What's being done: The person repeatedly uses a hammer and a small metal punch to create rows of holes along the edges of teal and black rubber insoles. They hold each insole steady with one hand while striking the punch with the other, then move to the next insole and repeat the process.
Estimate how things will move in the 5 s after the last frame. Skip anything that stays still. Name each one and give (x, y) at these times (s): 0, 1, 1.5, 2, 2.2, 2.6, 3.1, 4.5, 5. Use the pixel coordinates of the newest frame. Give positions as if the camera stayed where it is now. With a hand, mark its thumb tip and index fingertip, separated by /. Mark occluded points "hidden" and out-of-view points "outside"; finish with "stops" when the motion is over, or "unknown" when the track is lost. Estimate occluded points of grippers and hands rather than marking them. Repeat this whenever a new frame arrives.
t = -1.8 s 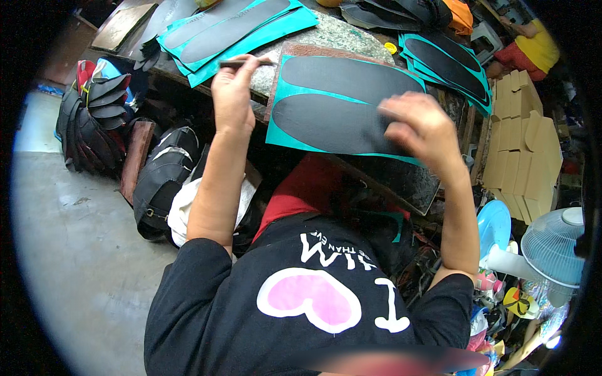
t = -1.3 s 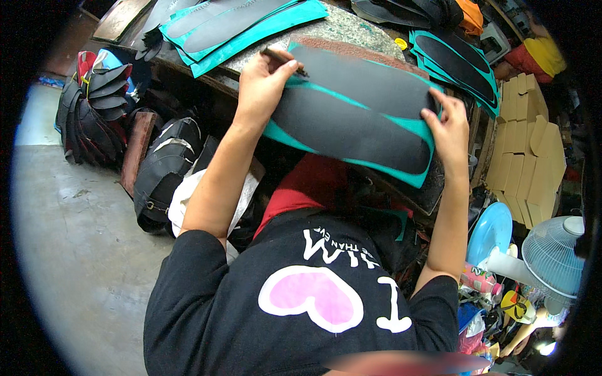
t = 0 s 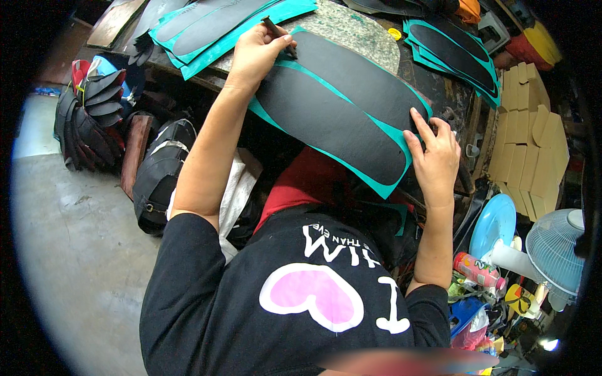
small metal hole punch: (279, 37) (341, 32) (330, 31) (332, 32) (345, 35) (341, 36) (346, 35) (324, 28) (343, 31)
hammer with black-wrapped head: (456, 150) (474, 47) (428, 52) (422, 67) (468, 60) (442, 68) (445, 73) (424, 84) (414, 55)
left hand: (288, 35)/(286, 33) (346, 40)/(341, 32) (341, 35)/(335, 32) (343, 33)/(339, 32) (356, 42)/(348, 36) (352, 37)/(349, 37) (359, 38)/(355, 38) (337, 31)/(329, 30) (346, 38)/(342, 32)
right hand: (410, 133)/(418, 112) (451, 69)/(457, 44) (426, 70)/(435, 52) (420, 81)/(429, 66) (439, 82)/(450, 68) (438, 86)/(448, 71) (441, 88)/(450, 76) (423, 93)/(432, 80) (409, 66)/(419, 53)

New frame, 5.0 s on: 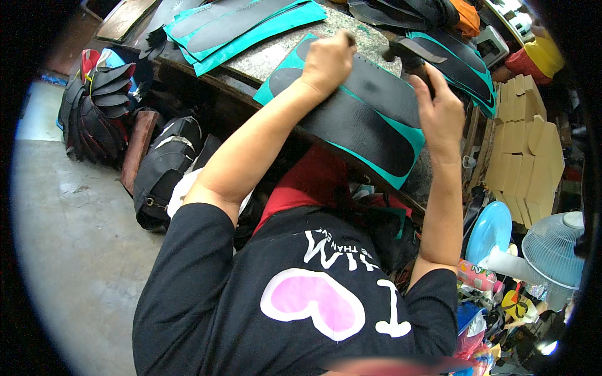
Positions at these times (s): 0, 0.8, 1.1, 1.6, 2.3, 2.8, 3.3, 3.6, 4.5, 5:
small metal hole punch: (350, 40) (350, 42) (350, 41) (358, 42) (363, 44) (403, 35) (329, 37) (337, 37) (363, 41) (367, 44)
hammer with black-wrapped head: (416, 62) (448, 54) (428, 70) (431, 74) (421, 92) (419, 93) (420, 92) (421, 92) (451, 55) (454, 62)
left hand: (353, 47)/(349, 41) (360, 47)/(356, 41) (365, 46)/(359, 41) (370, 49)/(365, 43) (376, 47)/(371, 44) (403, 41)/(399, 33) (340, 36)/(337, 33) (346, 43)/(344, 41) (364, 52)/(360, 44) (371, 54)/(366, 48)
right hand: (411, 74)/(420, 62) (440, 77)/(448, 59) (426, 83)/(435, 72) (429, 87)/(437, 77) (423, 101)/(432, 94) (420, 103)/(428, 97) (421, 102)/(431, 96) (423, 100)/(432, 95) (433, 75)/(443, 60) (439, 80)/(446, 67)

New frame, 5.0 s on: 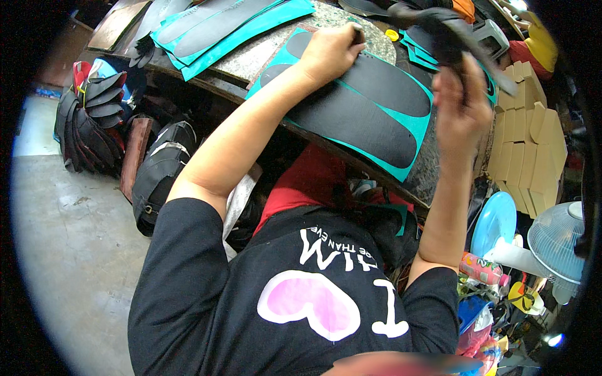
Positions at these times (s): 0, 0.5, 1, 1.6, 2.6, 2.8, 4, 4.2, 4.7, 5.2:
teal sheet with two black insoles: (344, 98) (345, 98) (344, 100) (344, 100) (340, 100) (344, 99) (342, 97) (345, 97) (343, 98) (355, 69)
small metal hole punch: (358, 36) (365, 39) (325, 27) (330, 30) (363, 45) (321, 19) (354, 37) (330, 30) (360, 41) (328, 33)
hammer with black-wrapped head: (450, 49) (452, 51) (417, 67) (415, 53) (409, 55) (419, 70) (412, 55) (423, 69) (404, 58) (435, 137)
left hand: (362, 46)/(357, 39) (369, 48)/(362, 40) (336, 32)/(332, 29) (342, 36)/(340, 32) (366, 54)/(360, 45) (337, 23)/(334, 23) (356, 44)/(351, 39) (341, 31)/(335, 30) (357, 45)/(350, 37) outside
right hand: (435, 69)/(441, 55) (437, 74)/(446, 59) (419, 81)/(425, 72) (415, 66)/(423, 54) (408, 70)/(417, 55) (421, 83)/(427, 74) (408, 70)/(416, 61) (422, 84)/(429, 75) (410, 69)/(422, 55) (439, 146)/(431, 143)

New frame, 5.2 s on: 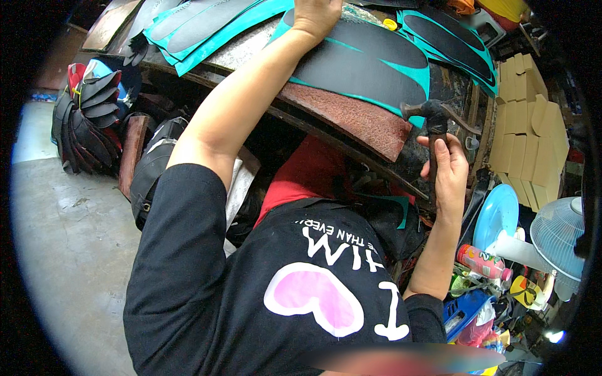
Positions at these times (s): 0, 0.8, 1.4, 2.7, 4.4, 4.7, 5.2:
teal sheet with two black insoles: (353, 58) (343, 71) (331, 71) (336, 70) (334, 72) stops
small metal hole punch: (324, 22) (263, 16) (315, 43) (344, 49) (366, 64) (318, 45) (325, 43)
hammer with black-wrapped head: (436, 128) (416, 119) (430, 88) (473, 102) (437, 110) (432, 105) (414, 78)
left hand: outside (277, 15)/(275, 14) (328, 45)/(322, 42) (354, 60)/(348, 55) (374, 73)/(369, 66) (331, 48)/(324, 45) (342, 51)/(336, 44)
right hand: (440, 137)/(432, 134) (418, 135)/(423, 125) (431, 110)/(439, 89) (444, 120)/(454, 101) (432, 128)/(443, 116) (431, 124)/(441, 110) (412, 92)/(422, 80)

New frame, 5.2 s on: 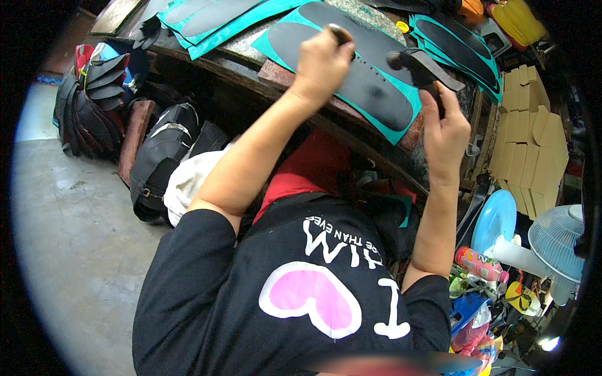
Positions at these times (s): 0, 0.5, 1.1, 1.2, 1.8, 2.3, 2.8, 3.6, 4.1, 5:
small metal hole punch: (340, 39) (352, 44) (351, 45) (359, 50) (375, 59) (337, 41) (364, 50) (355, 47) (361, 53) (354, 45)
hammer with black-wrapped head: (425, 77) (428, 85) (444, 94) (477, 103) (512, 135) (442, 101) (424, 83) (488, 100) (485, 105) (514, 115)
left hand: (356, 48)/(351, 40) (365, 53)/(359, 46) (364, 50)/(359, 49) (370, 59)/(365, 53) (383, 73)/(377, 63) (349, 42)/(344, 38) (365, 56)/(362, 50) (367, 58)/(361, 51) (374, 65)/(369, 57) (363, 58)/(356, 48)
right hand: (423, 90)/(432, 80) (423, 100)/(433, 90) (439, 112)/(449, 97) (467, 125)/(476, 107) (479, 141)/(490, 124) (437, 117)/(445, 108) (416, 98)/(425, 89) (472, 122)/(481, 106) (475, 129)/(484, 111) (477, 124)/(486, 104)

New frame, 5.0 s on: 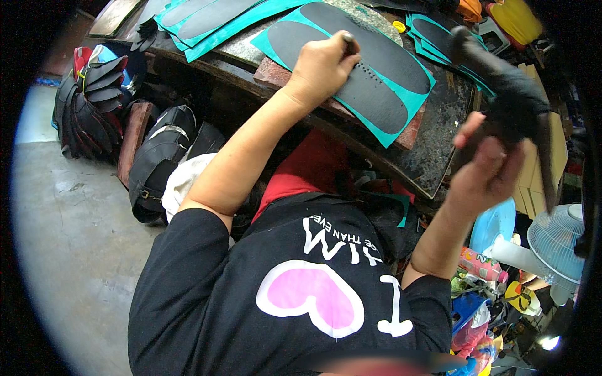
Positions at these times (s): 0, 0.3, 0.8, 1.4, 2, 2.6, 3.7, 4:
teal sheet with two black insoles: (346, 68) (345, 66) (343, 68) (345, 66) (341, 67) (341, 65) (356, 66) (366, 62)
small metal hole punch: (350, 45) (339, 44) (344, 47) (332, 37) (368, 59) (375, 62) (289, 14) (295, 11)
hammer with black-wrapped head: (512, 115) (441, 88) (439, 91) (438, 102) (417, 88) (428, 93) (455, 113) (461, 143)
left hand: (359, 58)/(352, 48) (351, 48)/(346, 44) (359, 55)/(353, 49) (346, 43)/(341, 40) (363, 63)/(360, 56) (370, 67)/(365, 58) (304, 16)/(298, 16) (310, 16)/(303, 13)
right hand: (474, 124)/(483, 103) (438, 104)/(444, 96) (436, 110)/(444, 96) (433, 116)/(443, 103) (418, 104)/(430, 88) (420, 112)/(431, 96) (452, 121)/(461, 108) (420, 118)/(431, 94)

